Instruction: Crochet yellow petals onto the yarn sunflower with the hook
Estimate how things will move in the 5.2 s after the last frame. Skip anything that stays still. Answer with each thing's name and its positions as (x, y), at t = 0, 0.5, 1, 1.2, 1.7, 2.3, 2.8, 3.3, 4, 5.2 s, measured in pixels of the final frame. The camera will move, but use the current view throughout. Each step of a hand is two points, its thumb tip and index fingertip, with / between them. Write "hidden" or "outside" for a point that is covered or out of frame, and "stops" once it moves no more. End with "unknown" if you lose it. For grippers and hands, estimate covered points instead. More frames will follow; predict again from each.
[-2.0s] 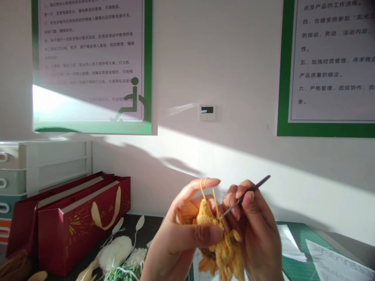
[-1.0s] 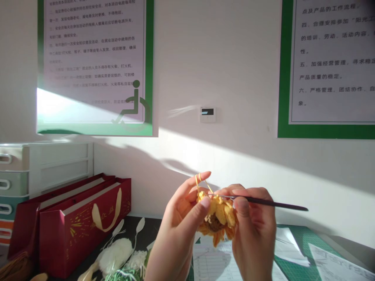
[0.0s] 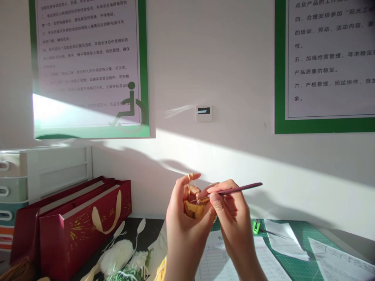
dark purple crochet hook: (227, 191) (249, 193) (254, 191) (250, 194) (245, 199) (243, 192) (242, 235) (238, 196) (241, 205) (238, 213)
yellow crocheted sunflower: (196, 207) (211, 207) (224, 200) (215, 206) (207, 207) (212, 207) (206, 215) (201, 230) (198, 229) (196, 225)
left hand: (219, 198)/(199, 179) (214, 198)/(199, 175) (226, 221)/(249, 206) (203, 192)/(201, 171) (209, 203)/(195, 163) (219, 202)/(179, 159) (215, 207)/(187, 167) (198, 218)/(188, 165) (196, 215)/(189, 169) (202, 213)/(185, 166)
right hand: (214, 190)/(211, 196) (228, 187)/(227, 189) (230, 185)/(234, 187) (229, 185)/(229, 189) (223, 189)/(221, 191) (231, 189)/(228, 193) (222, 208)/(222, 209) (238, 191)/(230, 202) (226, 203)/(222, 205) (214, 199)/(218, 208)

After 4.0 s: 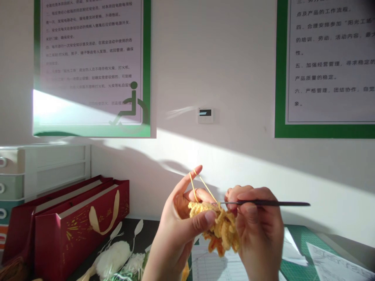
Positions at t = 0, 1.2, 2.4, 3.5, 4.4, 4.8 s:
dark purple crochet hook: (262, 203) (258, 211) (274, 206) (247, 198) (245, 197) (251, 240)
yellow crocheted sunflower: (218, 226) (216, 222) (214, 234) (210, 234) (208, 235) (215, 235)
left hand: (219, 212)/(202, 168) (223, 210)/(200, 165) (214, 217)/(209, 172) (212, 220)/(207, 176) (212, 224)/(211, 185) (222, 225)/(216, 181)
right hand: (246, 201)/(242, 203) (232, 197)/(237, 207) (258, 201)/(255, 204) (245, 189)/(243, 211) (244, 186)/(245, 209) (230, 210)/(229, 211)

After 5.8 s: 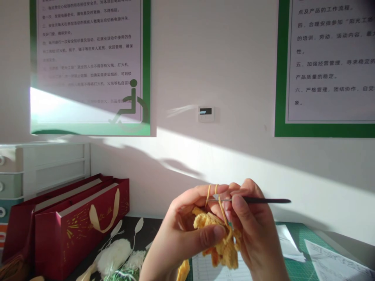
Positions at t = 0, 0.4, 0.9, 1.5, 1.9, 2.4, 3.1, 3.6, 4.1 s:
dark purple crochet hook: (249, 200) (267, 242) (259, 198) (244, 199) (253, 198) (254, 198) (249, 243) (252, 193) (248, 197)
yellow crocheted sunflower: (221, 240) (226, 254) (210, 258) (220, 230) (220, 222) (222, 223) (222, 226) (218, 239) (223, 232)
left hand: (228, 233)/(225, 190) (233, 249)/(214, 213) (210, 253)/(205, 213) (235, 220)/(213, 176) (229, 201)/(212, 180) (229, 197)/(207, 176) (229, 203)/(208, 176) (222, 209)/(213, 179) (230, 205)/(213, 180)
right hand: (235, 195)/(239, 207) (235, 220)/(238, 219) (262, 190)/(255, 206) (232, 196)/(230, 200) (238, 194)/(237, 198) (236, 193)/(235, 196) (225, 208)/(228, 204) (251, 186)/(247, 200) (233, 196)/(235, 197)

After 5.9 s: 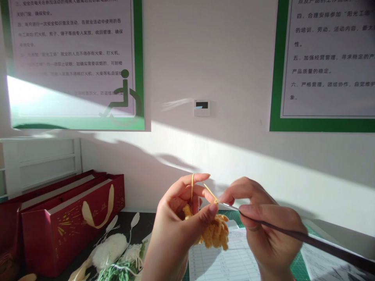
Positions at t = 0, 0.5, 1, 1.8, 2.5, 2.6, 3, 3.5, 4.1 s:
dark purple crochet hook: (287, 233) (243, 235) (236, 185) (249, 187) (243, 182) (245, 182) (252, 183) (250, 183) (265, 193)
yellow crocheted sunflower: (212, 229) (205, 224) (203, 226) (201, 238) (203, 229) stops
left hand: (224, 202)/(208, 178) (217, 196)/(197, 173) (215, 196)/(201, 175) (212, 204)/(205, 182) (219, 200)/(207, 185) (217, 200)/(207, 186) (220, 202)/(209, 185) (218, 203)/(208, 187) (218, 203)/(209, 190)
right hand: (242, 215)/(239, 215) (215, 204)/(212, 206) (229, 179)/(229, 195) (243, 183)/(238, 191) (232, 182)/(232, 187) (234, 183)/(234, 187) (237, 185)/(236, 188) (238, 184)/(236, 188) (241, 196)/(238, 197)

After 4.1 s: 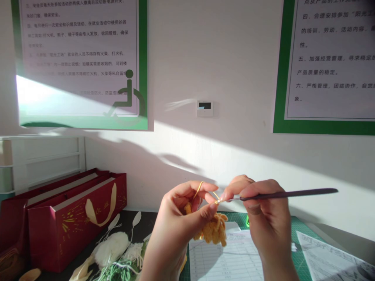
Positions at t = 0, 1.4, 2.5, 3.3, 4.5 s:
dark purple crochet hook: (274, 195) (254, 186) (235, 237) (258, 225) (241, 183)
yellow crocheted sunflower: (211, 227) (206, 225) (205, 226) (214, 244) (213, 225)
left hand: (225, 204)/(216, 191) (218, 198)/(206, 184) (214, 201)/(203, 199) (213, 206)/(203, 202) (224, 204)/(199, 203)
right hand: (249, 197)/(246, 199) (243, 183)/(237, 194) (220, 203)/(214, 207) (222, 211)/(224, 209) (235, 182)/(232, 187)

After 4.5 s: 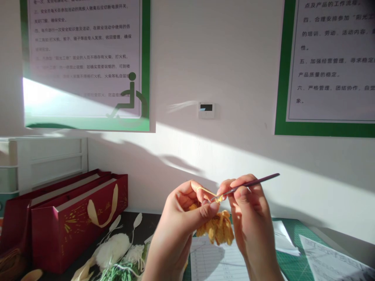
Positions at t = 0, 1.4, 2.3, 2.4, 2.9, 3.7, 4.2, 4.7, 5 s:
dark purple crochet hook: (244, 186) (258, 189) (273, 242) (273, 240) (255, 223) (260, 191) (235, 188) (249, 183) (245, 184)
yellow crocheted sunflower: (217, 226) (215, 230) (216, 228) (216, 228) (214, 230) (211, 227) (213, 224) (233, 224) (230, 227)
left hand: (227, 206)/(203, 205) (227, 210)/(205, 205) (226, 208)/(203, 200) (226, 209)/(202, 200) (221, 209)/(197, 203) (223, 204)/(200, 203) (223, 206)/(198, 201) (206, 196)/(191, 210) (182, 169)/(195, 174)
right hand: (238, 184)/(235, 189) (251, 194)/(245, 196) (237, 217)/(228, 219) (237, 217)/(227, 221) (220, 210)/(222, 212) (245, 191)/(238, 197) (224, 190)/(220, 194) (243, 181)/(240, 186) (237, 183)/(235, 188)

